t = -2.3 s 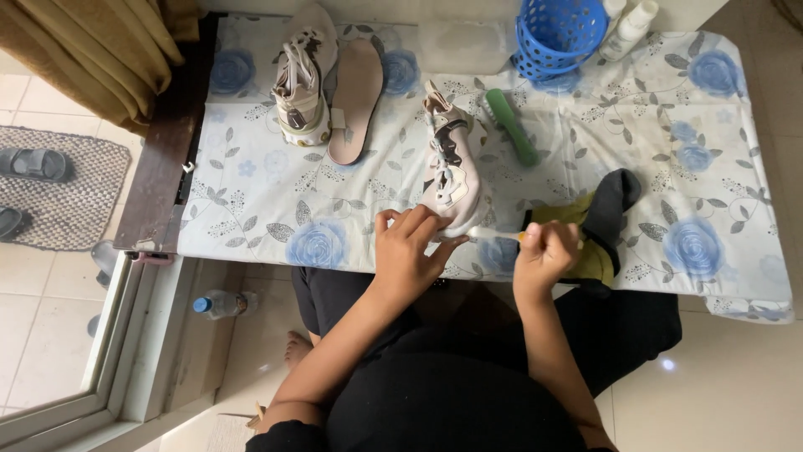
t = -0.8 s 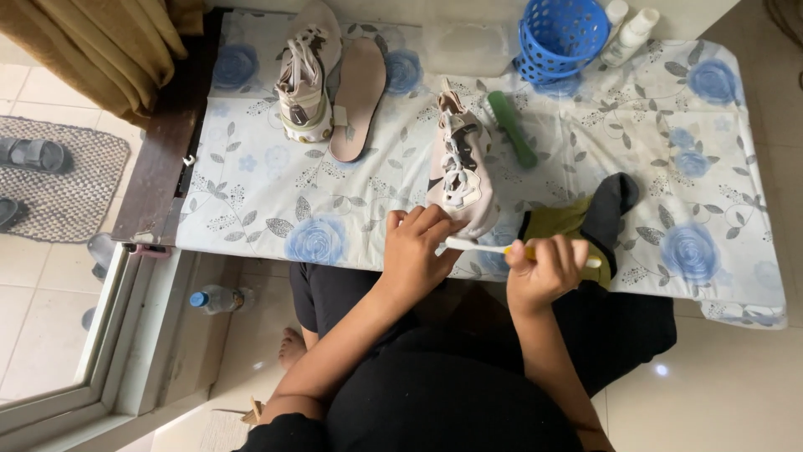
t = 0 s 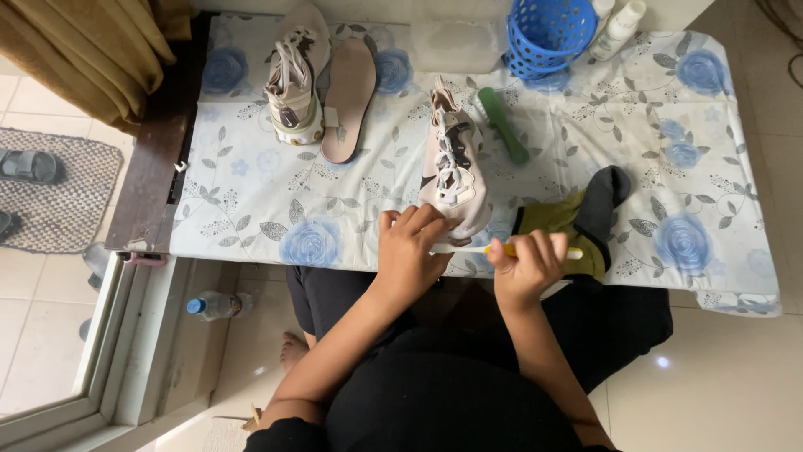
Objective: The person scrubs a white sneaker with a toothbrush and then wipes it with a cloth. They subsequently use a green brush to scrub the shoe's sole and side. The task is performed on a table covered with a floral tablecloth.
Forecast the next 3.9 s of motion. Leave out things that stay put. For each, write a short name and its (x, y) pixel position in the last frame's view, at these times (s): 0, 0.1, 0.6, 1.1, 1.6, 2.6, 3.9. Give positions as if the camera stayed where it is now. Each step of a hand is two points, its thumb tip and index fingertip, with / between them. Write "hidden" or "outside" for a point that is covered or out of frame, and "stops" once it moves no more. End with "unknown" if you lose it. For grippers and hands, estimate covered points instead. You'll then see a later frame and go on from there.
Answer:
white and pale pink sneaker: (454, 163) (455, 163) (433, 162) (436, 169) (433, 165) (443, 158) (436, 163)
white and yellow toothbrush: (496, 250) (502, 243) (487, 231) (503, 209) (501, 211) (498, 217) (494, 209)
left hand: (451, 239)/(455, 224) (449, 238)/(453, 223) (442, 238)/(431, 228) (431, 245)/(426, 234) (424, 244)/(420, 233) (443, 232)/(440, 219) (436, 237)/(431, 220)
right hand: (489, 238)/(510, 254) (511, 231)/(519, 248) (502, 213)/(504, 237) (508, 192)/(513, 215) (511, 193)/(513, 223) (511, 203)/(510, 222) (507, 189)/(501, 215)

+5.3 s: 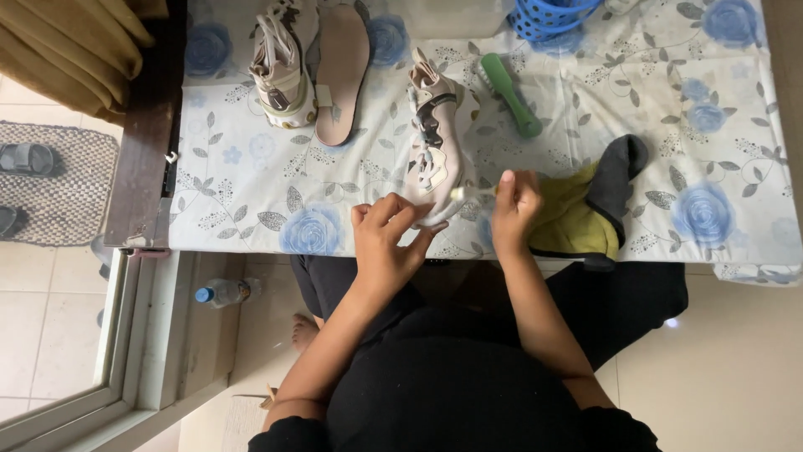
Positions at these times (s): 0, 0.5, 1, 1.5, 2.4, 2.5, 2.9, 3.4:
white and pale pink sneaker: (437, 144) (434, 144) (437, 146) (423, 158) (416, 166) (414, 163) (418, 167) (437, 160)
white and yellow toothbrush: (494, 191) (476, 212) (523, 177) (485, 195) (487, 177) (474, 201) (490, 182) (480, 219)
left hand: (436, 225)/(431, 210) (426, 225)/(424, 214) (432, 227)/(427, 212) (439, 221)/(419, 207) (429, 224)/(415, 222) (426, 222)/(411, 220) (433, 228)/(418, 225) (434, 235)/(428, 219)
right hand: (510, 168)/(507, 202) (486, 184)/(499, 219) (540, 163)/(529, 192) (495, 171)/(500, 198) (498, 162)/(494, 189) (483, 178)/(487, 200) (499, 166)/(496, 194) (485, 190)/(492, 222)

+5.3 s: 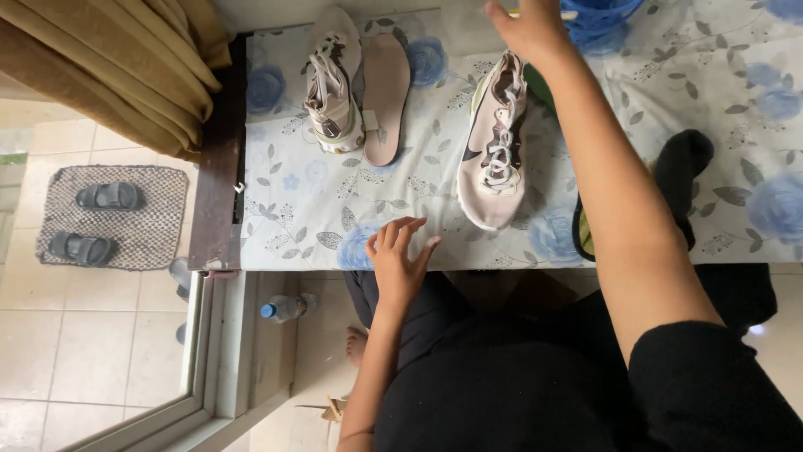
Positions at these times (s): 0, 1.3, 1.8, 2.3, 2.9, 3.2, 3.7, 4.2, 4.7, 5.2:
white and yellow toothbrush: (562, 15) (534, 21) stops
olive green and grey cloth: (671, 188) (671, 188) (671, 188) (671, 188) (652, 227) (646, 233) (635, 306) (583, 262) (589, 274) (593, 298)
left hand: (439, 239)/(424, 224) (422, 213)/(419, 190) (435, 209)/(428, 184) (425, 214)/(418, 190) (475, 243)/(474, 212) (490, 223)/(489, 219) (488, 234)/(488, 228) (481, 232)/(486, 229) (482, 229)/(488, 227) (481, 230)/(482, 231)

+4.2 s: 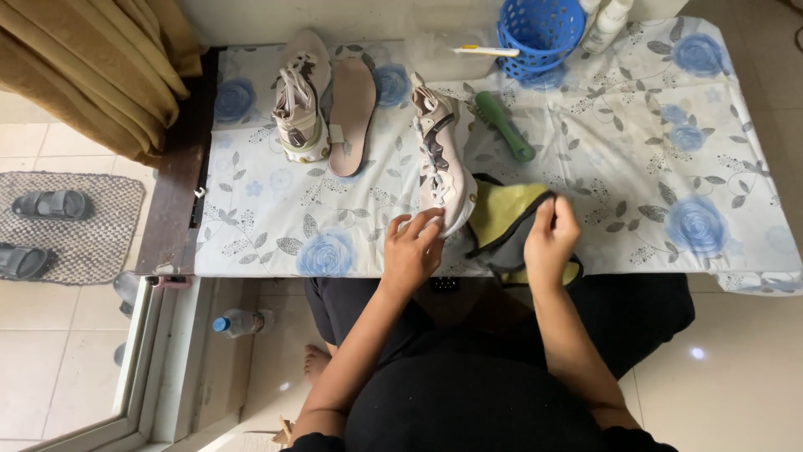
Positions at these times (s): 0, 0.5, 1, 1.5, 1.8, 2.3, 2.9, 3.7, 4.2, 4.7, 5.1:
white and pale pink sneaker: (444, 157) (441, 153) (441, 156) (454, 167) (459, 160) (477, 143) (460, 128) (466, 130) (464, 134) stops
olive green and grey cloth: (512, 229) (514, 232) (514, 235) (526, 252) (520, 261) (523, 238) (488, 219) (497, 218) (494, 251) (420, 248) (412, 249)
left hand: (437, 230)/(441, 226) (438, 227)/(443, 225) (437, 228)/(438, 228) (448, 232)/(450, 234) (464, 226)/(465, 215) (484, 212)/(443, 171) (425, 206)/(433, 200) (475, 249)/(461, 207) (477, 256)/(482, 242) (423, 198)/(427, 182) (434, 218)/(432, 185)
right hand: (550, 204)/(539, 213) (497, 233)/(493, 227) (467, 242)/(467, 227) (477, 247)/(484, 231) (459, 265)/(465, 245) (496, 216)/(509, 196) (470, 224)/(508, 196) (468, 212)/(500, 199) (455, 279)/(450, 256) (458, 217)/(461, 186) (455, 211)/(466, 201)

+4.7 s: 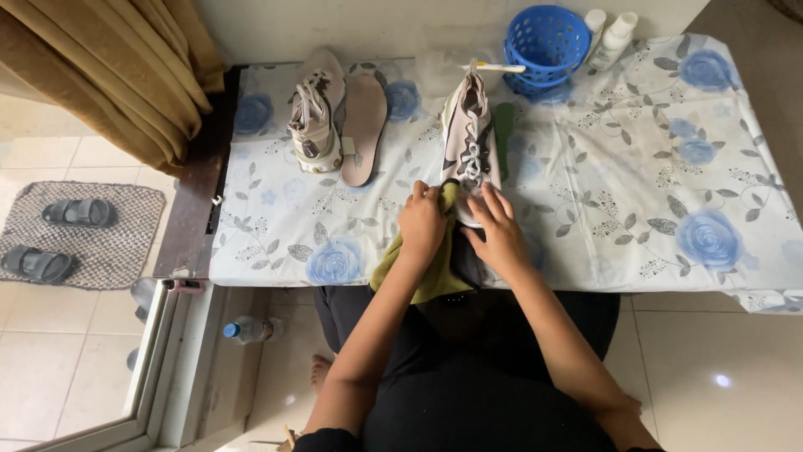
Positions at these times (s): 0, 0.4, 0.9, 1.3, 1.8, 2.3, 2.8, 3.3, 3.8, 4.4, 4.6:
white and pale pink sneaker: (469, 144) (471, 148) (483, 143) (486, 137) (488, 140) (464, 152) (467, 144) (449, 181) (424, 179) (464, 177) (474, 222)
olive green and grey cloth: (429, 257) (421, 257) (425, 246) (423, 244) (426, 262) (481, 267) (500, 238) (560, 243) (472, 288) (436, 273) (501, 260)
left hand: (433, 209)/(437, 193) (444, 228)/(442, 196) (422, 209)/(416, 179) (448, 210)/(451, 173) (468, 244)/(475, 209) (478, 227)/(500, 249) (468, 222)/(477, 205) (449, 256)/(443, 250) (438, 254)/(430, 251) (405, 269)/(412, 257) (406, 265)/(412, 260)
right hand: (467, 227)/(470, 197) (464, 221)/(475, 211) (476, 214)/(486, 205) (471, 217)/(484, 208) (480, 215)/(485, 201) (514, 255)/(521, 237) (496, 245)/(486, 208) (585, 224)/(581, 221) (496, 273)/(490, 273) (450, 271)/(441, 258) (562, 234)/(563, 223)

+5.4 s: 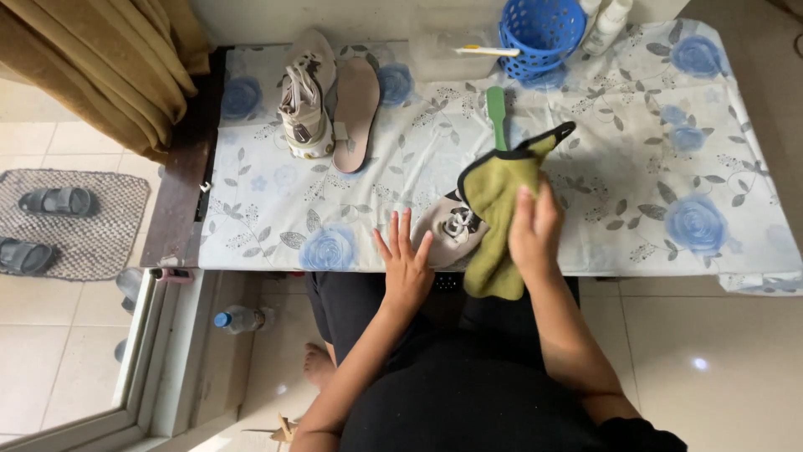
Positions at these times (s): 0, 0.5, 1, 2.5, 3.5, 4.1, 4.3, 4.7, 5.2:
white and pale pink sneaker: (458, 223) (458, 223) (478, 194) (424, 140) (433, 157) (460, 173) (459, 173) (457, 180) (464, 178)
olive green and grey cloth: (504, 207) (546, 272) (622, 167) (618, 156) stops
green scrub brush: (497, 117) (497, 117) (497, 117) (467, 35) (483, 35) (493, 35) (497, 74) (531, 172) (523, 187)
left hand: (418, 257)/(433, 231) (420, 260)/(450, 220) (414, 254)/(446, 232) (396, 215)/(399, 200) (410, 227)/(392, 208) (427, 229)/(410, 213) (431, 228)/(403, 213) (434, 232)/(411, 220) (435, 235)/(414, 222)
right hand: (518, 189)/(519, 178) (572, 224)/(561, 234) (608, 118)/(638, 98) (469, 46)/(480, 59) (487, 50)/(495, 49) (492, 56)/(497, 52) (504, 88)/(497, 116) (534, 195)/(535, 174) (524, 214)/(522, 196)

